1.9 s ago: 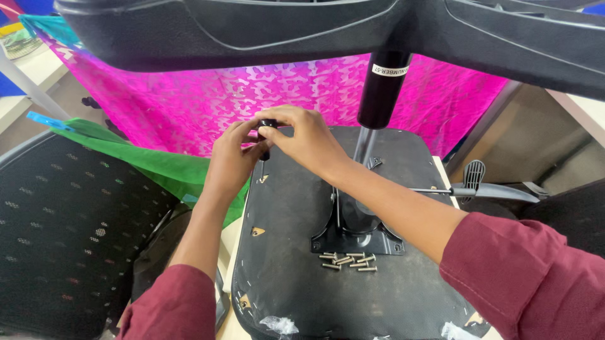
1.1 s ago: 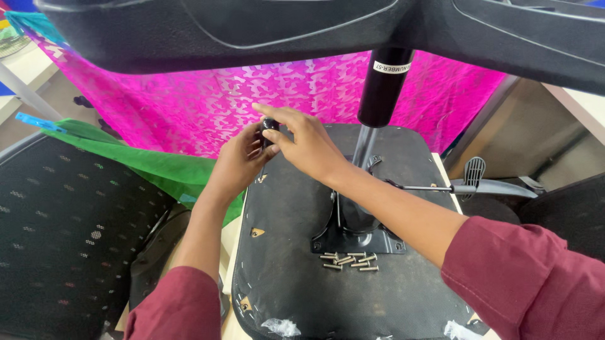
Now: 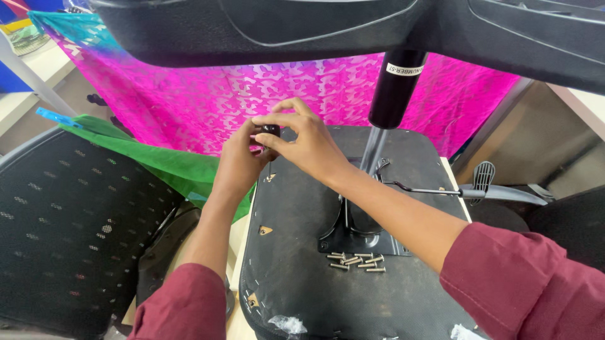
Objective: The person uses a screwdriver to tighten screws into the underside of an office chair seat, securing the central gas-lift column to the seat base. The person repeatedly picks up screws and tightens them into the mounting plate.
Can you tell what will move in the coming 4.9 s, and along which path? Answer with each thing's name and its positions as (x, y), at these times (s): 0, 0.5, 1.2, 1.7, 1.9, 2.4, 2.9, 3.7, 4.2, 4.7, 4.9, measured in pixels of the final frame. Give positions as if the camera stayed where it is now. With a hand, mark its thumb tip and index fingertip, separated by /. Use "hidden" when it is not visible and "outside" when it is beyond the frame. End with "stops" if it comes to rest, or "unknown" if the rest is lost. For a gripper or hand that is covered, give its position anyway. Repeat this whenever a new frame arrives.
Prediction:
left hand: (275, 152)/(263, 129) (281, 156)/(264, 136) (280, 147)/(273, 126) (282, 151)/(275, 128) (280, 155)/(261, 135) (285, 150)/(267, 127) (293, 154)/(278, 126) (285, 149)/(272, 127) (279, 148)/(269, 122) (283, 150)/(267, 128) (286, 147)/(266, 120)
right hand: (263, 140)/(258, 118) (267, 140)/(263, 121) (265, 135)/(256, 105) (270, 129)/(262, 100) (269, 143)/(265, 125) (275, 143)/(267, 122) (279, 137)/(272, 118) (272, 128)/(264, 100) (266, 127)/(259, 106) (266, 131)/(264, 107) (270, 134)/(263, 109)

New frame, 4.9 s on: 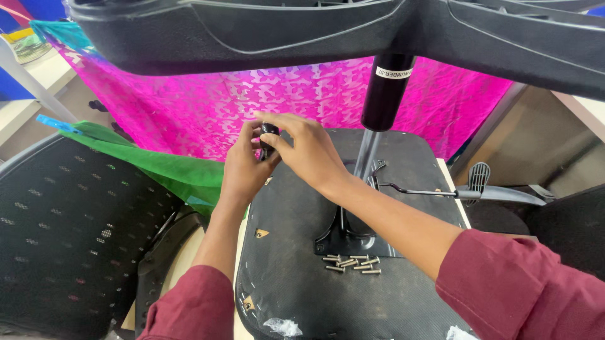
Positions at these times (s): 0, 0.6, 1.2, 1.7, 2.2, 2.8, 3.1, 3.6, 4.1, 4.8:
right hand: (266, 139)/(259, 114) (271, 129)/(263, 105) (261, 133)/(265, 112) (264, 143)/(259, 123) (266, 142)/(260, 129) (268, 135)/(257, 105) (267, 141)/(260, 123) (267, 136)/(256, 103) (267, 130)/(258, 103) (270, 138)/(263, 123)

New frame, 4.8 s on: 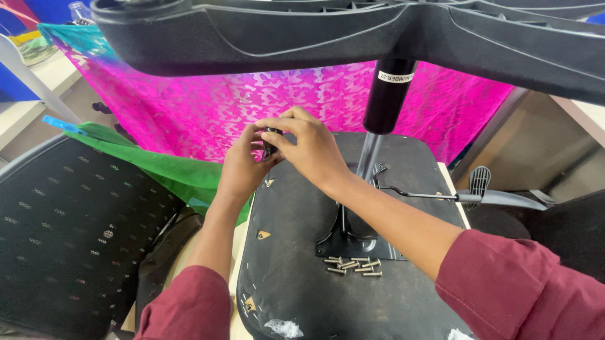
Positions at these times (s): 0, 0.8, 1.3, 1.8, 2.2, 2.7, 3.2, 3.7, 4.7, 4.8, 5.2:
left hand: (283, 157)/(265, 131) (274, 156)/(269, 132) (277, 159)/(262, 138) (278, 158)/(263, 138) (280, 158)/(267, 139) (277, 156)/(269, 133) (275, 154)/(267, 136) (274, 157)/(265, 134) (272, 159)/(266, 137) (275, 160)/(264, 139) (269, 159)/(262, 139)
right hand: (271, 139)/(264, 124) (267, 144)/(265, 123) (266, 142)/(262, 121) (275, 144)/(269, 128) (273, 140)/(268, 121) (273, 139)/(265, 120) (271, 139)/(259, 115) (264, 139)/(254, 113) (260, 142)/(258, 119) (266, 147)/(263, 130) (261, 140)/(250, 113)

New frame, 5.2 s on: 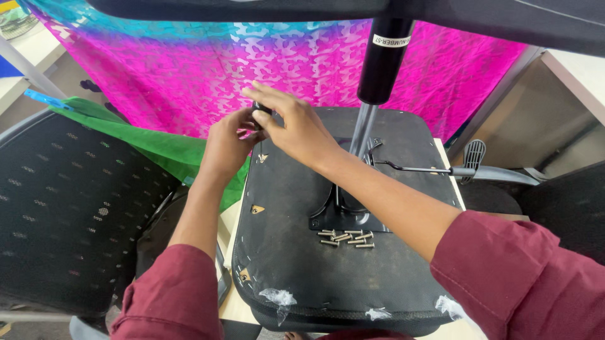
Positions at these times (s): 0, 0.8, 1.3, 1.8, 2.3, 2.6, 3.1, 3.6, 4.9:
black-handled screwdriver: (261, 127) (265, 120) (265, 120) (266, 119) (265, 120) (265, 124) (263, 127) (269, 126) (395, 165)
left hand: (264, 135)/(257, 114) (271, 130)/(266, 108) (278, 126)/(270, 107) (275, 129)/(270, 108) (274, 129)/(268, 113) (276, 132)/(261, 111) (277, 131)/(259, 111) (278, 139)/(263, 112) (264, 159)/(257, 157)
right hand: (255, 113)/(243, 83) (261, 105)/(252, 81) (263, 105)/(253, 74) (268, 109)/(259, 73) (268, 109)/(261, 80) (268, 114)/(263, 95) (261, 118)/(255, 95) (269, 109)/(262, 89) (468, 125)/(456, 107)

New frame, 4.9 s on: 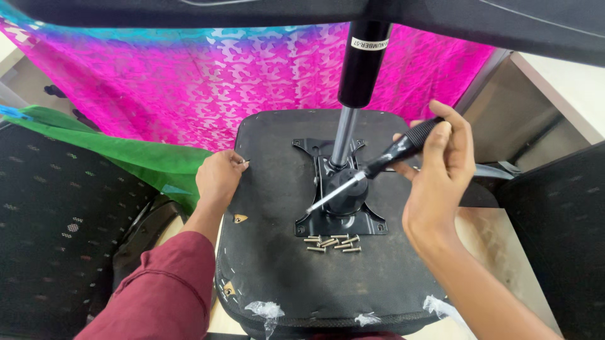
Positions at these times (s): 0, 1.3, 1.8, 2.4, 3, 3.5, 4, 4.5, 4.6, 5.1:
black-handled screwdriver: (376, 166) (416, 241) stops
right hand: (443, 125)/(431, 108) (423, 197)/(414, 189) (424, 194)/(412, 187) stops

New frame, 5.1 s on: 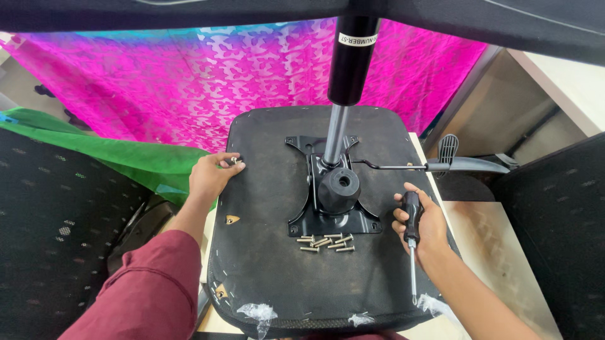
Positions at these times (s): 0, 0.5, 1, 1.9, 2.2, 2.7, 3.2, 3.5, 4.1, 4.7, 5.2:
silver screw: (234, 160) (232, 161) (234, 160) (235, 159) (233, 160) (237, 148) (290, 213) (287, 236) (290, 238) (293, 239) (295, 240)
left hand: (243, 168)/(236, 156) (243, 165)/(228, 167) (239, 167)/(234, 162) (244, 164)/(238, 153) (241, 165)/(231, 166) (246, 149)/(239, 152) (296, 218)/(295, 209) (293, 241)/(290, 232) (295, 242)/(289, 229) (316, 260)/(312, 249) (320, 265)/(315, 250)

